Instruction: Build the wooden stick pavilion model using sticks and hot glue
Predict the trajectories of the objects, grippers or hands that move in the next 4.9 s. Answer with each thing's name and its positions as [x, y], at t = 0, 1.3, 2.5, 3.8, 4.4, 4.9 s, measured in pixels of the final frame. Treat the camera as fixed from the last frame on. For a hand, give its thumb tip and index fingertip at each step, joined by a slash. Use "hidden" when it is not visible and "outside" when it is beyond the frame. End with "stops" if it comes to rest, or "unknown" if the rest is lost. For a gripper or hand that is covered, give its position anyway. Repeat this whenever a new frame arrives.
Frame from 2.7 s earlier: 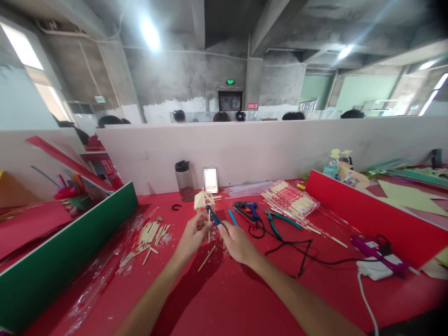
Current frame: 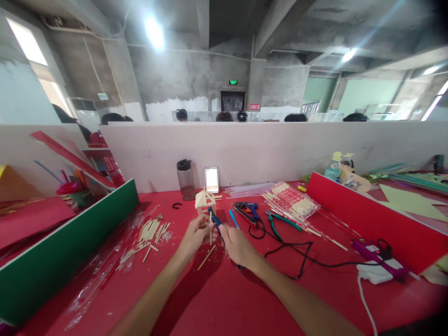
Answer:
dark blue cutting pliers: [221, 227] [223, 227] [226, 233] [226, 249] stops
thin wooden stick: [211, 228] [211, 230] [214, 227] [214, 230] [220, 226] [217, 229]
left hand: [217, 224]/[212, 224] [217, 225]/[212, 226] [219, 222]/[214, 222] [221, 226]/[218, 217] [225, 230]/[224, 220] [218, 224]/[218, 228]
right hand: [221, 225]/[219, 239] [222, 223]/[223, 236] [223, 227]/[222, 239] [223, 222]/[219, 218] [226, 219]/[226, 219] [221, 225]/[221, 225]

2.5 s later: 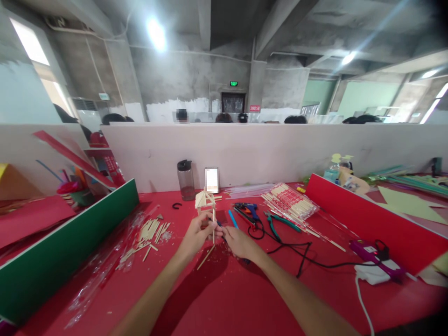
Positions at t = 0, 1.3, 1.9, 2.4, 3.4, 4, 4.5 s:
dark blue cutting pliers: [225, 233] [225, 249] stops
thin wooden stick: [214, 227] [214, 230] [220, 226] [217, 229] [222, 221] [211, 211] [207, 206]
left hand: [219, 222]/[214, 222] [221, 226]/[218, 217] [225, 230]/[224, 221] [218, 224]/[218, 228] [216, 226]/[219, 227] [214, 220]/[213, 224] [213, 214]/[212, 217]
right hand: [222, 227]/[222, 239] [222, 222]/[219, 218] [226, 219]/[226, 219] [221, 225]/[221, 225] [231, 212]/[231, 212] [226, 214]/[230, 210] [224, 218]/[224, 213]

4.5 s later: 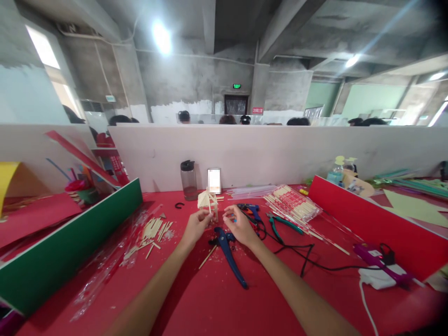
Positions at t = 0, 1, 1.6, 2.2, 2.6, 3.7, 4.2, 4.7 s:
right hand: [226, 217]/[226, 213] [215, 203]/[208, 191] [215, 203]/[208, 192] [210, 198]/[211, 199] [212, 198]/[213, 200] [209, 199]/[210, 201] stops

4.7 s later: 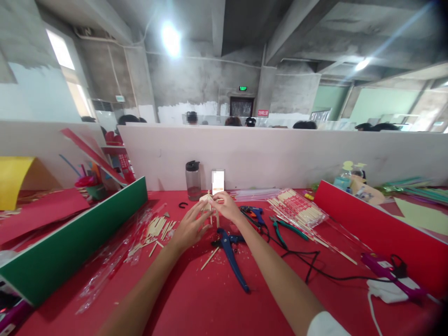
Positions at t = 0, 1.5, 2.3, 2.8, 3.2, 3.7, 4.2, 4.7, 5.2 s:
light blue pen: [239, 225] [239, 225] [232, 222] [234, 213] [234, 206] [235, 206] [229, 205] [254, 204] [249, 196]
right hand: [211, 200]/[212, 202] [224, 195]/[223, 197] [242, 227]/[240, 218] [239, 221]/[236, 216] [234, 211]/[234, 212] [235, 207]/[234, 208] [229, 212]/[235, 219] [250, 209]/[245, 209] [245, 191]/[243, 189]

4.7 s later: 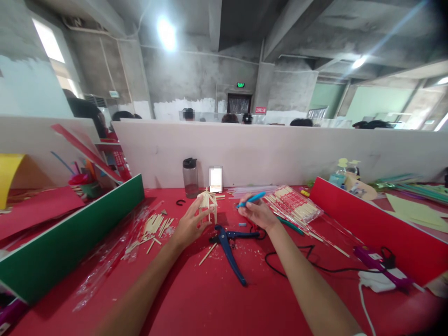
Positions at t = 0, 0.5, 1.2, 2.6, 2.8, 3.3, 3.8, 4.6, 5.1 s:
light blue pen: [251, 200] [246, 192] [229, 197] [222, 203] stops
right hand: [247, 206]/[242, 205] [242, 188]/[240, 186] [222, 197]/[222, 198] [215, 205]/[215, 205] stops

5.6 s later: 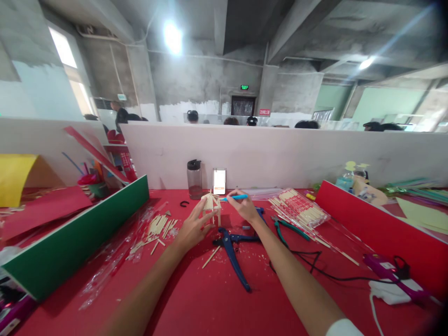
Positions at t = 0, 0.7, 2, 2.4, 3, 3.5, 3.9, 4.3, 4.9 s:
light blue pen: [234, 198] [245, 222] [248, 212] [245, 215] [239, 217] [240, 215] [239, 212] [239, 217] [236, 221]
small translucent pen cap: [246, 228] hidden [218, 219] [222, 219] [224, 225] [224, 225] [227, 223] hidden hidden
left hand: [211, 223]/[218, 211] [207, 222]/[214, 211] [218, 223]/[219, 220] [221, 223]/[221, 220] [225, 229]/[223, 230] [225, 228]/[222, 228] [227, 229]/[225, 227] [210, 215]/[206, 227] [215, 218]/[215, 222]
right hand: [229, 197]/[229, 200] [246, 226]/[240, 224] [246, 209]/[237, 212] [241, 213]/[236, 216] [239, 213]/[231, 220] [238, 213]/[230, 220] [236, 207]/[230, 213] [239, 221]/[239, 211] [224, 259]/[234, 237]

